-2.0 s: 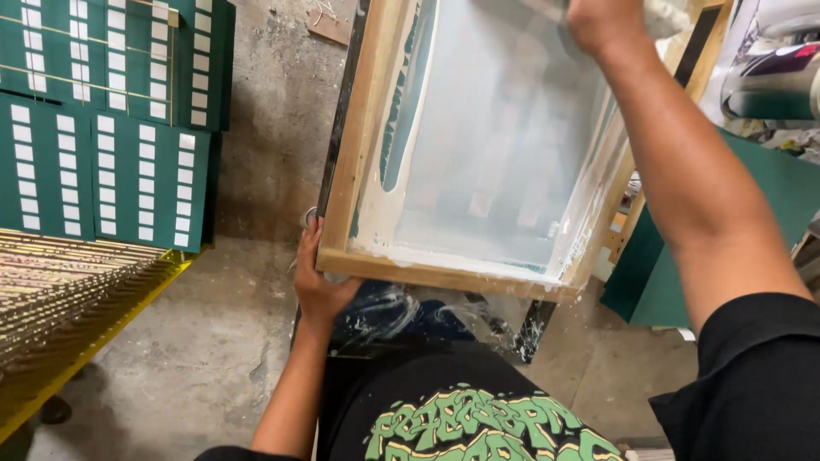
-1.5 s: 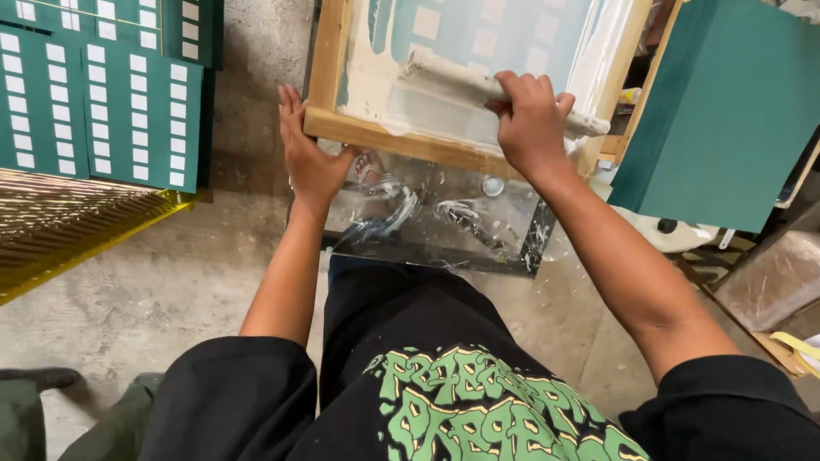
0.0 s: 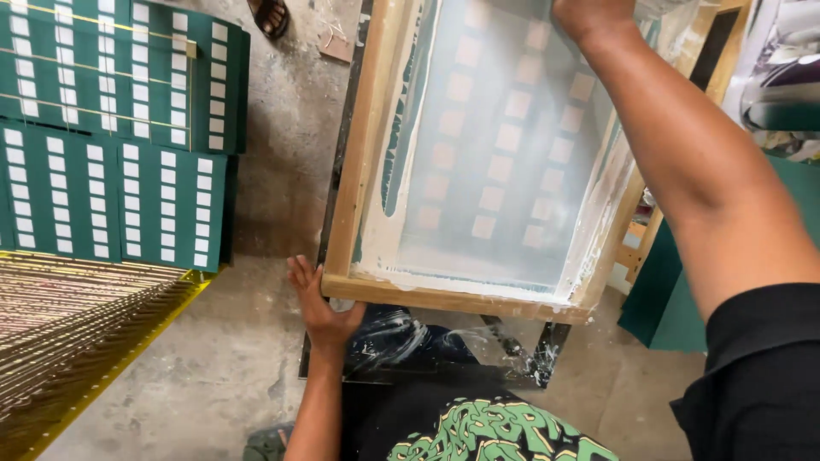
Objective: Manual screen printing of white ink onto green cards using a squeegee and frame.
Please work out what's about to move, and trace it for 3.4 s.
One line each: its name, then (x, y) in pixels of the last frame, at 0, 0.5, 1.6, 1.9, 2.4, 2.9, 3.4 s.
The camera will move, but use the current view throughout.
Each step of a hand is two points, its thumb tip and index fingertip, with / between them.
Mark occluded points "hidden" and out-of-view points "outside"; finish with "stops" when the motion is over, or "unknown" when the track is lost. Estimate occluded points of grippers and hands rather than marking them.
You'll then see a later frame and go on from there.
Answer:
wooden screen printing frame: (500, 134) (576, 284) (497, 169) (485, 151) stops
green card: (730, 256) (730, 256) (730, 256) (730, 256) (694, 278) (603, 285) (437, 226)
left hand: (365, 287)/(322, 266) (390, 369)/(304, 355) (323, 192)/(298, 193) (535, 304)/(527, 296) (614, 301)/(600, 282) (470, 289)/(473, 281) (387, 197)/(347, 174)

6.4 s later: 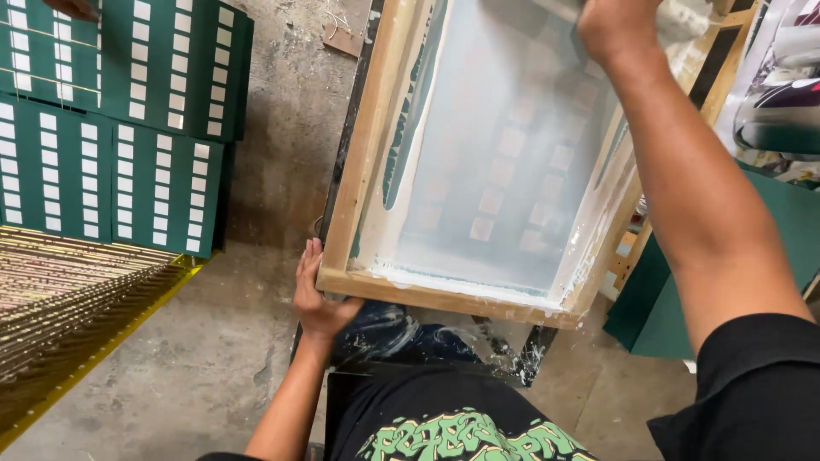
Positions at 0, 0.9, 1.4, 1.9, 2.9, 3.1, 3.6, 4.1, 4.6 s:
wooden screen printing frame: (500, 141) (493, 252) (505, 184) (509, 138) (650, 229) (646, 251) stops
ink-covered squeegee: (615, 13) (479, 428) (583, 203) outside outside hidden hidden hidden hidden
green card: (730, 256) (730, 256) (730, 256) (730, 256) (730, 256) (730, 256) (482, 221) (560, 237) (553, 282)
left hand: (361, 278)/(322, 250) (383, 284)/(326, 260) (370, 277)/(321, 257) (360, 285)/(314, 264) (264, 336)/(179, 249) unknown
right hand: (596, 5)/(589, 4) (469, 288)/(480, 269) (555, 115)/(563, 99) outside (619, 389)/(632, 389) (445, 449)/(452, 442) (424, 428)/(442, 424) (488, 392)/(491, 384) (492, 409)/(509, 404)

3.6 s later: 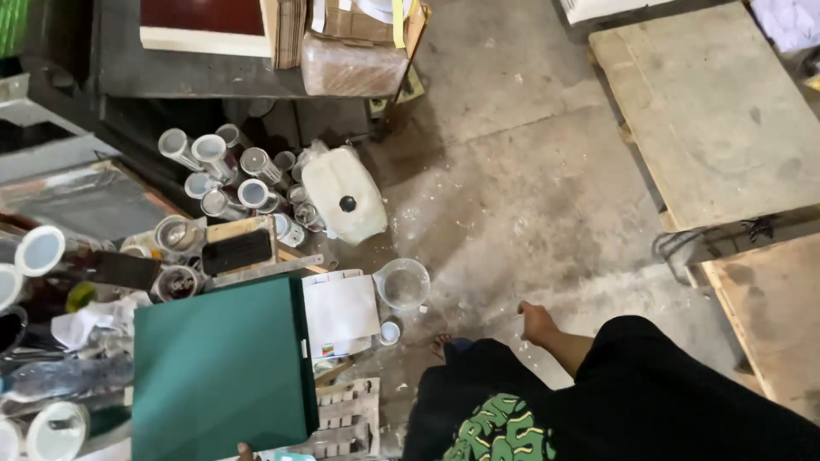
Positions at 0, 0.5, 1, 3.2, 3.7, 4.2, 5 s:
green card: (220, 374) (262, 269) (239, 341) outside (216, 442) hidden hidden
left hand: (234, 422)/(238, 436) (265, 344)/(256, 350) (266, 408)/(264, 412) (281, 400)/(194, 419) unknown
right hand: (521, 335)/(521, 312) (471, 272)/(463, 268) (492, 265)/(487, 244) (506, 252)/(504, 244) (209, 138)/(204, 137) unknown

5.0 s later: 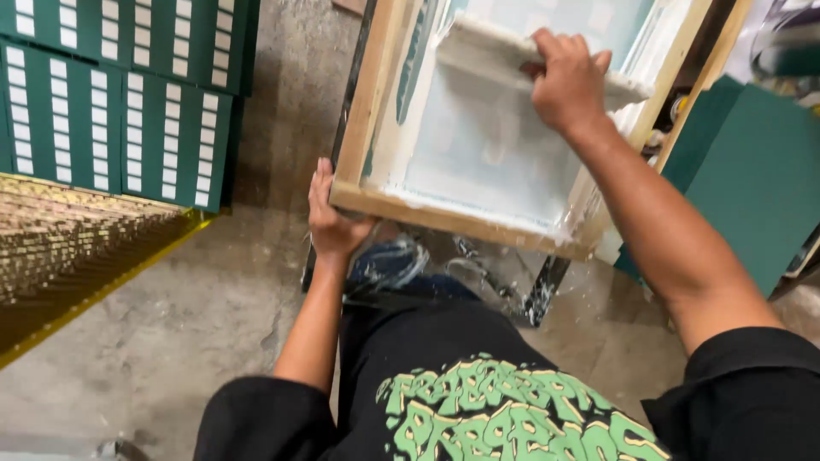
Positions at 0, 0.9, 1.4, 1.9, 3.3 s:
wooden screen printing frame: (512, 90) (493, 189) (522, 72) (504, 69) hidden
ink-covered squeegee: (545, 64) (537, 171) (567, 52) outside hidden
green card: (743, 179) (743, 179) (743, 179) (743, 179) (710, 226)
left hand: (382, 204)/(331, 173) (382, 216)/(337, 193) (370, 220)/(326, 195) (367, 217)/(317, 183) (576, 177)/(575, 168)
right hand: (536, 67)/(536, 46) (502, 168)/(518, 154) unknown

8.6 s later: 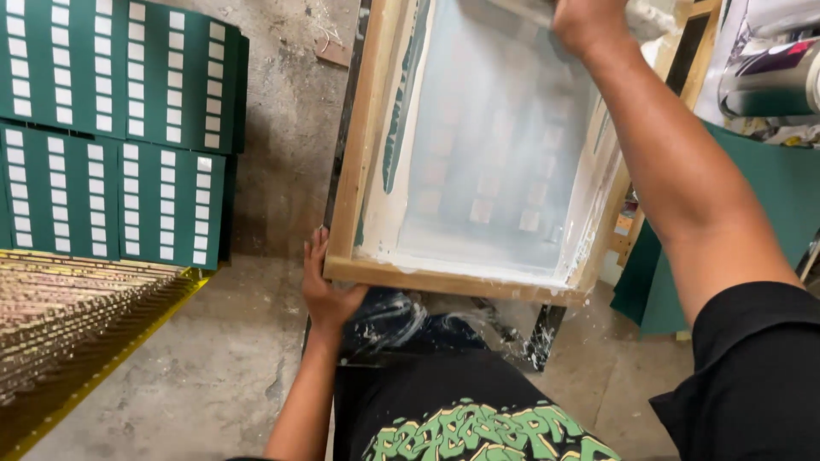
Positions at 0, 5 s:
left hand: (374, 269)/(330, 238) (507, 254)/(495, 251)
right hand: (557, 22)/(546, 22) outside

